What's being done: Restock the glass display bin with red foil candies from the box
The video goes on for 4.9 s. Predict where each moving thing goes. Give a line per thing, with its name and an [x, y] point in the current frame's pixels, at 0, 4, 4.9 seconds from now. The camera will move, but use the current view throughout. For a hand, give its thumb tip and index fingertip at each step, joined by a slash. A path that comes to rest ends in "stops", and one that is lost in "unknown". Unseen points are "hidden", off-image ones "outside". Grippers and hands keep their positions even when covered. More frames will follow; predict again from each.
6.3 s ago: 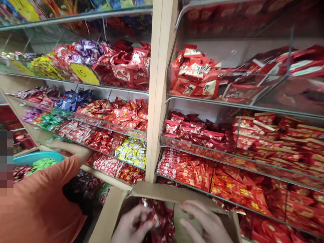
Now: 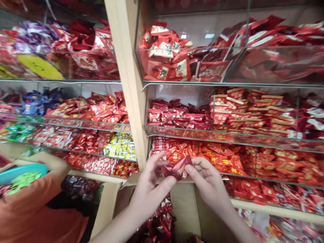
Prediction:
red foil candy: hidden [165, 204] [166, 188]
left hand: [157, 172]/[159, 165] [164, 200]/[166, 196] [167, 189]/[165, 184]
right hand: [187, 167]/[186, 169] [165, 220]/[160, 210] [172, 195]/[175, 203]

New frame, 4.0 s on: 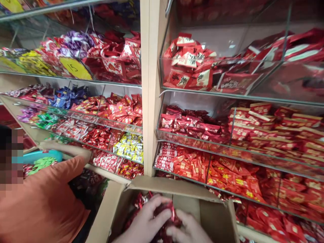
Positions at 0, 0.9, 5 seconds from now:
red foil candy: [170, 213] [173, 196] hidden
left hand: [170, 208]/[171, 205] [175, 198]/[173, 192] unknown
right hand: [168, 230]/[163, 218] [178, 206]/[181, 214] [185, 108]/[182, 109]

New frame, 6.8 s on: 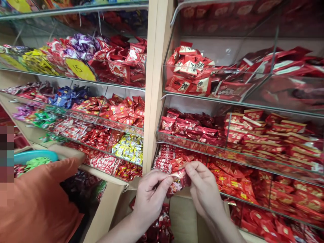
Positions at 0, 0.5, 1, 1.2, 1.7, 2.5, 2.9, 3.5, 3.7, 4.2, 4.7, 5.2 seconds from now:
red foil candy: [178, 178] [215, 150] [200, 124] [199, 124] [199, 124] [196, 125] [192, 123] [197, 127] [198, 128] [193, 127] [189, 127] [192, 125]
left hand: [171, 179]/[174, 183] [172, 153]/[178, 146] [195, 127]/[194, 126] [195, 126]/[194, 125] [196, 127]/[193, 125] [190, 130]/[188, 123] [185, 125]/[182, 123] [193, 133]/[190, 128] [192, 129]/[190, 128] [191, 129]/[189, 126] [180, 131]/[184, 126] [191, 126]/[187, 126]
right hand: [189, 166]/[187, 172] [222, 149]/[219, 142] [208, 123]/[204, 124] [206, 124]/[203, 126] [206, 126]/[204, 128] [205, 134]/[201, 128] [197, 124]/[198, 126] [202, 134]/[201, 130] [207, 129]/[207, 130] [197, 126]/[198, 127] [198, 135]/[194, 126] [195, 126]/[195, 129]

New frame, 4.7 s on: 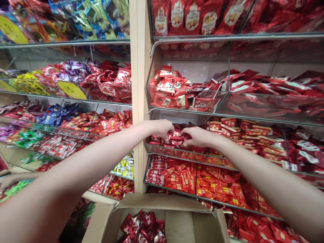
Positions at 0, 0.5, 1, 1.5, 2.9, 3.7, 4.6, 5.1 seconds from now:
left hand: [168, 143]/[172, 137] [177, 137]/[174, 137] [176, 140]/[175, 140] [174, 137]/[172, 137] [175, 144]/[176, 137] [184, 139]/[174, 138] [181, 144]/[175, 138] [177, 142]/[178, 135]
right hand: [184, 145]/[181, 137] [181, 137]/[182, 140] [181, 142]/[180, 136] [184, 139]/[183, 131] [178, 141]/[178, 141] [182, 132]/[182, 134] [188, 143]/[188, 140] [187, 135]/[183, 133]

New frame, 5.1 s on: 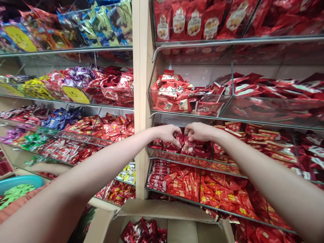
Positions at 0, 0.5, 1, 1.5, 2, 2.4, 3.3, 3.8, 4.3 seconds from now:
left hand: [179, 146]/[180, 140] [180, 140]/[177, 137] [170, 142]/[169, 139] [173, 140]/[174, 138] [171, 142]/[178, 136] [169, 141]/[178, 135] [178, 142]/[180, 138] [178, 141]/[181, 138] [173, 139]/[179, 136]
right hand: [189, 140]/[185, 137] [191, 140]/[186, 138] [186, 140]/[186, 142] [185, 141]/[186, 142] [185, 139]/[186, 140] [187, 139]/[186, 140] [185, 146]/[184, 135] [187, 149]/[184, 136] [189, 150]/[183, 136]

